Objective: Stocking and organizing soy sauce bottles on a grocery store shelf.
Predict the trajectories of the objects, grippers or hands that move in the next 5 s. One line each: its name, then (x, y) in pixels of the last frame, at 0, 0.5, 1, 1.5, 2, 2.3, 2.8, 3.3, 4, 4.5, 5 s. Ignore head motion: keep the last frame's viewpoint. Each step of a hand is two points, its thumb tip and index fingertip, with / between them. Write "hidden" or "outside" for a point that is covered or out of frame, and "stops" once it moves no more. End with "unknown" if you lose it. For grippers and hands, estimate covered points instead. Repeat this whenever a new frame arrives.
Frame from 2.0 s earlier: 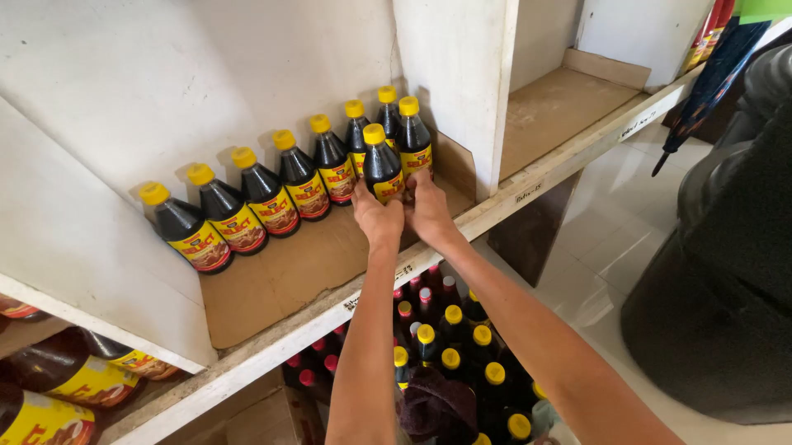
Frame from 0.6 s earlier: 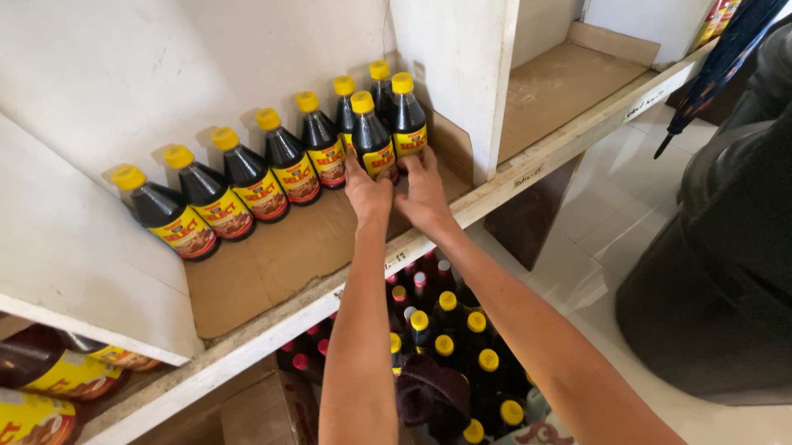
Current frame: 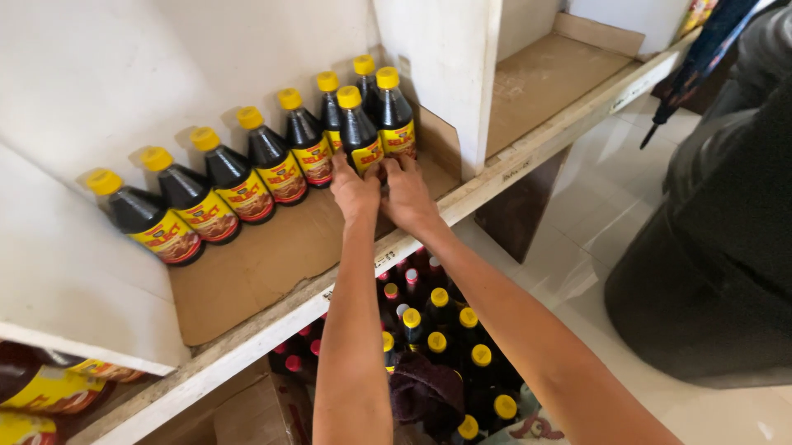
yellow-capped soy sauce bottle: (360, 133) (361, 190) stops
yellow-capped soy sauce bottle: hidden hidden hidden hidden hidden hidden hidden (412, 407) (384, 397) (398, 403) (402, 399)
dark maroon cloth: (426, 392) (426, 392) (426, 392) (406, 414) outside outside (394, 400) (447, 343) (376, 382) (426, 342) (414, 355)
left hand: (375, 167)/(342, 148) (366, 180)/(327, 157) (321, 369)/(297, 355) (372, 405)/(367, 388) (361, 405)/(357, 389) (386, 418)/(385, 386) (422, 425)/(397, 384) (428, 426)/(405, 386) (398, 424)/(378, 387) (416, 431)/(401, 392) (421, 420)/(404, 390)
right hand: (379, 188)/(382, 160) (390, 174)/(390, 173) (402, 419)/(381, 366) (435, 414)/(416, 403) outside outside (415, 417)/(420, 397) (458, 364)/(473, 347) (379, 409)/(376, 371) (472, 311)/(425, 304) (406, 373)/(396, 347)

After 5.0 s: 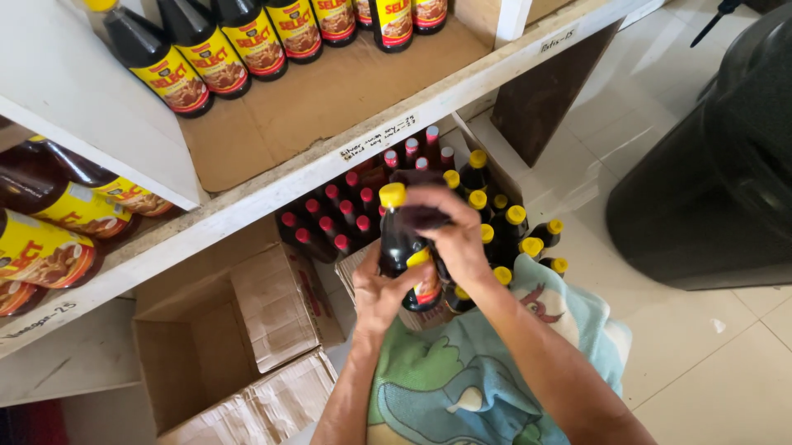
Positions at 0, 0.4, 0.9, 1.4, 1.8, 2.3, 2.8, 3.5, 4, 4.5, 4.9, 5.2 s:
yellow-capped soy sauce bottle: (408, 251) (417, 261) (390, 232) (397, 236) (381, 243) (374, 240) (379, 248) (328, 238) (336, 254) (330, 269) (339, 268) (349, 271)
dark maroon cloth: (426, 208) (428, 209) (417, 229) (402, 225) (393, 235) (386, 239) (404, 227) (405, 271) (398, 270) (397, 258) stops
left hand: (425, 269)/(411, 245) (437, 284)/(417, 256) (417, 257)/(374, 233) (411, 265)/(375, 243) (408, 271)/(367, 243) (407, 270)/(364, 237) (402, 271)/(363, 242) (364, 251)/(318, 238) (375, 264)/(340, 241) (369, 295)/(322, 235) (370, 298)/(333, 235) (369, 306)/(342, 237)
right hand: (416, 227)/(408, 199) (426, 214)/(418, 187) (406, 226)/(401, 202) (388, 240)/(401, 185) (383, 252)/(382, 196) (375, 258)/(377, 199) (396, 231)/(390, 200) (393, 242)/(386, 237) (393, 239)/(386, 230) (387, 255)/(372, 236) (392, 261)/(380, 248) (390, 248)/(377, 239)

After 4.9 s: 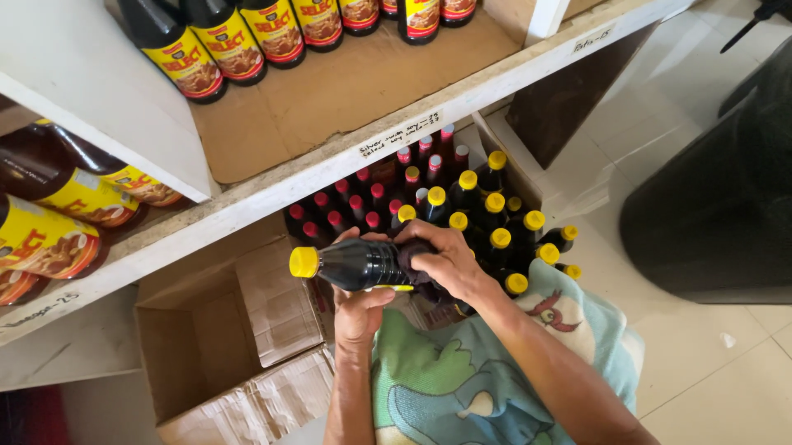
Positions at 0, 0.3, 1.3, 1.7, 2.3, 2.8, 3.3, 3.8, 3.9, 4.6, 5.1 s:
yellow-capped soy sauce bottle: (360, 265) (370, 268) (376, 274) (371, 264) (371, 259) (367, 263) (350, 256) (349, 218) (351, 211) (375, 116) (372, 26)
dark maroon cloth: (423, 263) (423, 258) (425, 273) (418, 275) (410, 277) (422, 269) (409, 285) (399, 288) (416, 293) stops
left hand: (391, 298)/(355, 230) (389, 306)/(364, 233) (388, 310)/(375, 239) (390, 302)/(371, 235) (387, 293)/(377, 235) (381, 301)/(366, 231) (381, 279)/(329, 231) (383, 243)/(325, 182) (388, 237)/(328, 179) (421, 138)/(344, 83) (394, 73)/(330, 13)
right hand: (415, 260)/(403, 246) (413, 247)/(400, 236) (408, 253)/(403, 247) (409, 259)/(403, 252) (401, 263)/(400, 247) (412, 240)/(401, 234) (405, 262)/(401, 251) (409, 296)/(394, 246) (413, 266)/(431, 208) (403, 181)/(419, 88) (400, 87)/(398, 21)

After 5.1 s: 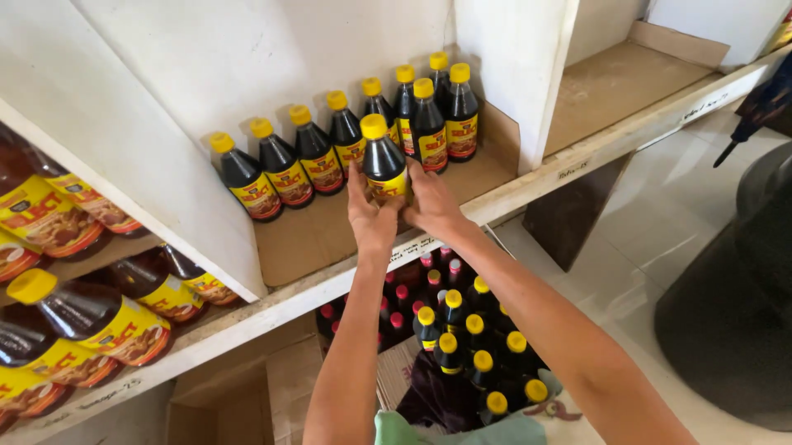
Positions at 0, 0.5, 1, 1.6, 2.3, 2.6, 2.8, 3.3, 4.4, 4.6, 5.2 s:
yellow-capped soy sauce bottle: (384, 167) (389, 163) (395, 149) (394, 140) (391, 137) (391, 135) (391, 135) (393, 176) stops
yellow-capped soy sauce bottle: (494, 410) (494, 410) (494, 410) (494, 410) (494, 410) (494, 410) (494, 410) (494, 410) (494, 410) (494, 410) (487, 389)
left hand: (401, 198)/(354, 161) (409, 187)/(376, 160) (406, 172)/(379, 149) (399, 172)/(379, 151) (402, 169)/(376, 150) (402, 167)/(375, 148) (401, 168)/(375, 147) (392, 198)/(368, 176) (462, 402)/(462, 376) (478, 414)/(467, 379) (497, 408)/(474, 375)
right hand: (407, 207)/(404, 161) (412, 195)/(412, 159) (413, 180)/(412, 150) (415, 173)/(423, 155) (410, 170)/(421, 157) (409, 169)/(418, 158) (408, 171)/(419, 156) (411, 172)/(414, 176) (428, 427)/(414, 409) (435, 421)/(422, 403) (457, 420)/(446, 400)

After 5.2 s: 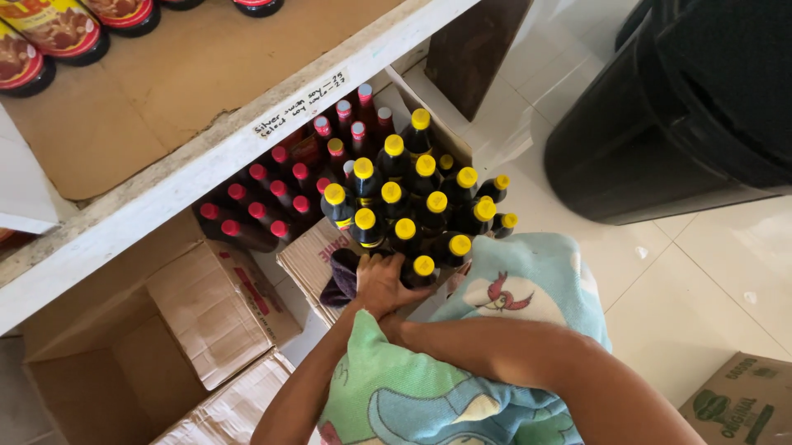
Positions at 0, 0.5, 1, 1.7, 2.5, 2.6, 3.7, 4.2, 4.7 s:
yellow-capped soy sauce bottle: (418, 273) (388, 293) (245, 308) (279, 297) (288, 310) (279, 298) (243, 282) (224, 295) (215, 290)
dark maroon cloth: (343, 279) (343, 279) (307, 331) (183, 392) (148, 384) (161, 353) (258, 270) (298, 287) (308, 287)
left hand: (432, 290)/(404, 262) (410, 303)/(386, 272) (280, 296)/(263, 287) (306, 300)/(312, 292) (301, 324)/(299, 278) (312, 316)/(292, 281) (298, 291)/(246, 278) (298, 291)/(245, 273) (281, 288)/(226, 270)
right hand: (388, 305)/(374, 290) (370, 307)/(358, 292) (354, 294)/(346, 285) (278, 264)/(266, 241) (284, 261)/(266, 245) (267, 275)/(259, 253) (274, 272)/(286, 250) (309, 236)/(270, 250) (314, 254)/(288, 264)

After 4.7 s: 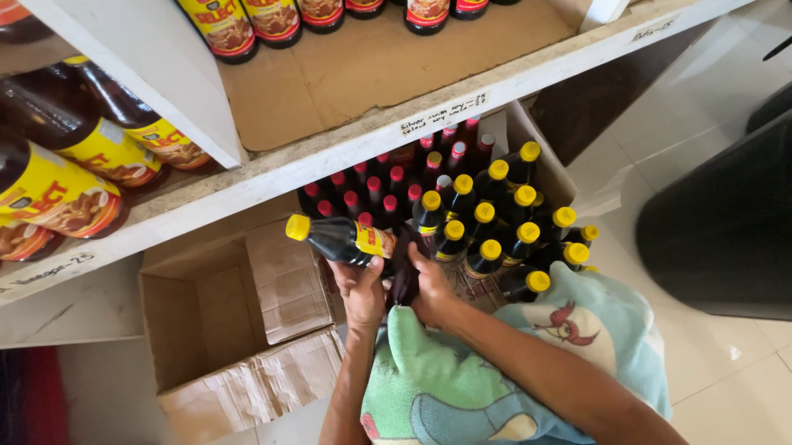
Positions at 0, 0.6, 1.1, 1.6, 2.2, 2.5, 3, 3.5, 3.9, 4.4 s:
yellow-capped soy sauce bottle: (348, 241) (369, 253) (367, 260) (383, 199) (392, 38) (381, 9) outside outside stops
dark maroon cloth: (403, 266) (414, 254) (418, 290) (429, 288) stops
left hand: (380, 261)/(339, 234) (349, 270)/(371, 229) (350, 263)/(355, 254) (371, 228)/(351, 182) (423, 92)/(361, 3) (411, 50)/(362, 4) (409, 29)/outside (411, 20)/outside (411, 14)/outside (409, 33)/outside
right hand: (409, 242)/(384, 245) (409, 246)/(394, 252) (416, 266)/(426, 225) (392, 265)/(399, 173) (406, 105)/(425, 22) (409, 64)/(411, 6) (401, 53)/(427, 9) (411, 42)/(420, 23) (409, 46)/(423, 18) (412, 45)/(428, 17)

